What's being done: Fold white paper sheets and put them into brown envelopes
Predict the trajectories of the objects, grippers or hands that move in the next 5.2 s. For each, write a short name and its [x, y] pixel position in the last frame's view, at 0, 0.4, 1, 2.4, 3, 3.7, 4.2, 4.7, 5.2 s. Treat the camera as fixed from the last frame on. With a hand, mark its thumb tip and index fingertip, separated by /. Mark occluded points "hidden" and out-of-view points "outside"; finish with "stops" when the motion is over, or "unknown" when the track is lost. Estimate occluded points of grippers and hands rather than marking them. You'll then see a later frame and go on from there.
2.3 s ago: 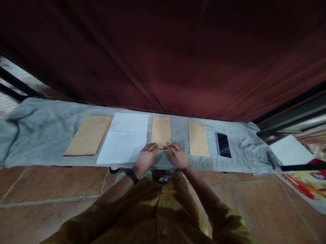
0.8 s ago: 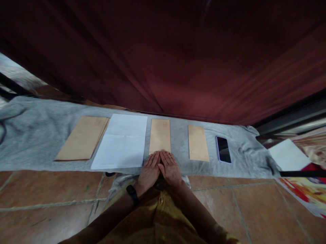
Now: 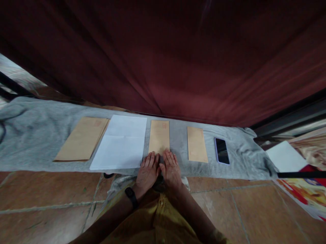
left hand: [157, 167]/[158, 156] [155, 167]/[157, 155] [159, 166]/[163, 154] [158, 165]/[157, 155] [157, 164]/[155, 154] [155, 165]/[159, 155] [156, 165]/[157, 155] [155, 162]/[159, 154] [152, 160]/[157, 155]

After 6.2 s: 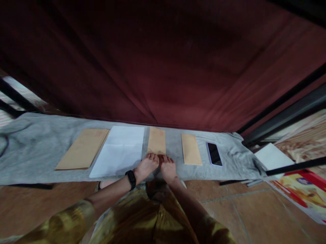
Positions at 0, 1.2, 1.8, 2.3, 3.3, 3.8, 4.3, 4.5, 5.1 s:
left hand: [153, 161]/[157, 160] [161, 162]/[161, 162] [156, 160]/[153, 162] [154, 162]/[150, 158] [165, 160]/[165, 151] [162, 158]/[160, 148] [168, 146]/[166, 138] [164, 144]/[161, 136] [159, 174]/[160, 162]
right hand: [162, 162]/[159, 157] [166, 160]/[167, 164] [169, 158]/[170, 159] [169, 160]/[169, 159] [164, 165]/[163, 156] stops

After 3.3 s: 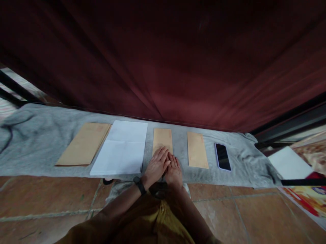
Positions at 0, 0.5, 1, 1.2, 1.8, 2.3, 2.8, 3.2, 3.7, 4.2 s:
left hand: [168, 162]/[168, 151] [165, 158]/[163, 147] [172, 145]/[170, 136] [168, 142]/[165, 134] [161, 175]/[163, 162] [160, 179]/[161, 164] [159, 181]/[158, 165] [157, 180]/[159, 166] [159, 180]/[159, 166] [158, 174]/[159, 164]
right hand: [167, 165]/[166, 156] [166, 166]/[166, 156] [166, 165]/[165, 155] [165, 165]/[166, 154] [166, 165]/[166, 155] [166, 174]/[165, 163] [172, 174]/[171, 163] [162, 175]/[161, 164] [173, 172]/[171, 162] [174, 161]/[172, 160]

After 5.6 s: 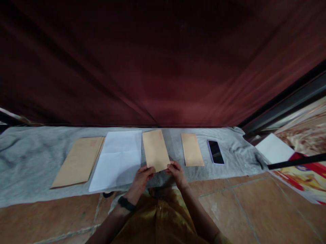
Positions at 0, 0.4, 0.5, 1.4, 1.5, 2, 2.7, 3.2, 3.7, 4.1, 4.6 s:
brown envelope: [156, 150] [163, 147] [167, 143] [159, 150] [159, 150] [159, 150] [159, 150] [162, 148] [169, 147] [166, 151] [166, 151]
left hand: [156, 168]/[155, 167] [160, 164]/[159, 165] [159, 162]/[160, 163] [160, 169]/[158, 165] [159, 168]/[158, 165] [159, 169]/[157, 166] [159, 168]/[157, 168] [161, 160]/[161, 160] [171, 168]/[169, 165] [159, 168]/[158, 158] [163, 174]/[170, 166]
right hand: [168, 164]/[169, 164] [167, 162]/[164, 166] [170, 161]/[166, 160] [169, 166]/[173, 157] [166, 166]/[173, 156] [171, 165]/[174, 156] [167, 173]/[165, 162] [169, 169]/[165, 161] [172, 165]/[174, 167] [171, 167]/[173, 169] [170, 167]/[173, 170]

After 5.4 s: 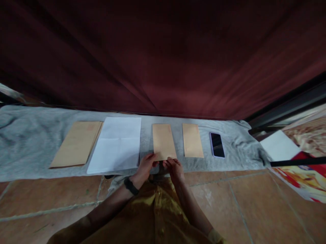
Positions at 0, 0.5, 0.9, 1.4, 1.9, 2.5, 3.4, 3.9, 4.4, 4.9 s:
brown envelope: [164, 142] [163, 142] [185, 133] [193, 139] stops
left hand: [159, 154]/[159, 157] [159, 156]/[157, 157] [181, 151]/[180, 149] [188, 153]/[185, 145] [186, 154]/[184, 144] [184, 154]/[185, 143] [186, 156]/[190, 153] [169, 160]/[173, 154] [119, 164]/[115, 152] [106, 154]/[100, 146]
right hand: [168, 158]/[170, 161] [173, 157]/[173, 159] [195, 150]/[194, 151] [205, 154]/[203, 153] [203, 154]/[203, 152] [203, 154]/[202, 152] [204, 154]/[202, 152] [203, 161]/[202, 156] [168, 158]/[166, 152] [169, 158]/[167, 152]

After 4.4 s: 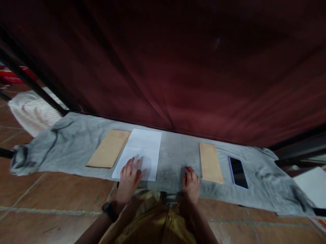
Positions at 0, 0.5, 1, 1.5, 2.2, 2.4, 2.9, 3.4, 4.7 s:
creased white paper sheet: [140, 153] [140, 153] [140, 153] [141, 153] [152, 164] [160, 168] [181, 151] [189, 151] [181, 158]
left hand: [142, 172]/[140, 161] [131, 161]/[128, 153] [133, 162]/[129, 154] [133, 162]/[131, 154] [131, 153]/[133, 153] [144, 153]/[146, 155] [166, 142]/[165, 139] [167, 143]/[168, 144] [166, 169]/[171, 165]
right hand: [186, 177]/[185, 169] [187, 177]/[185, 169] [161, 162]/[157, 160] [157, 162]/[156, 157] [170, 168]/[170, 165] [179, 173]/[176, 170] [197, 150]/[196, 146] [206, 152]/[207, 151] [196, 174]/[194, 169]

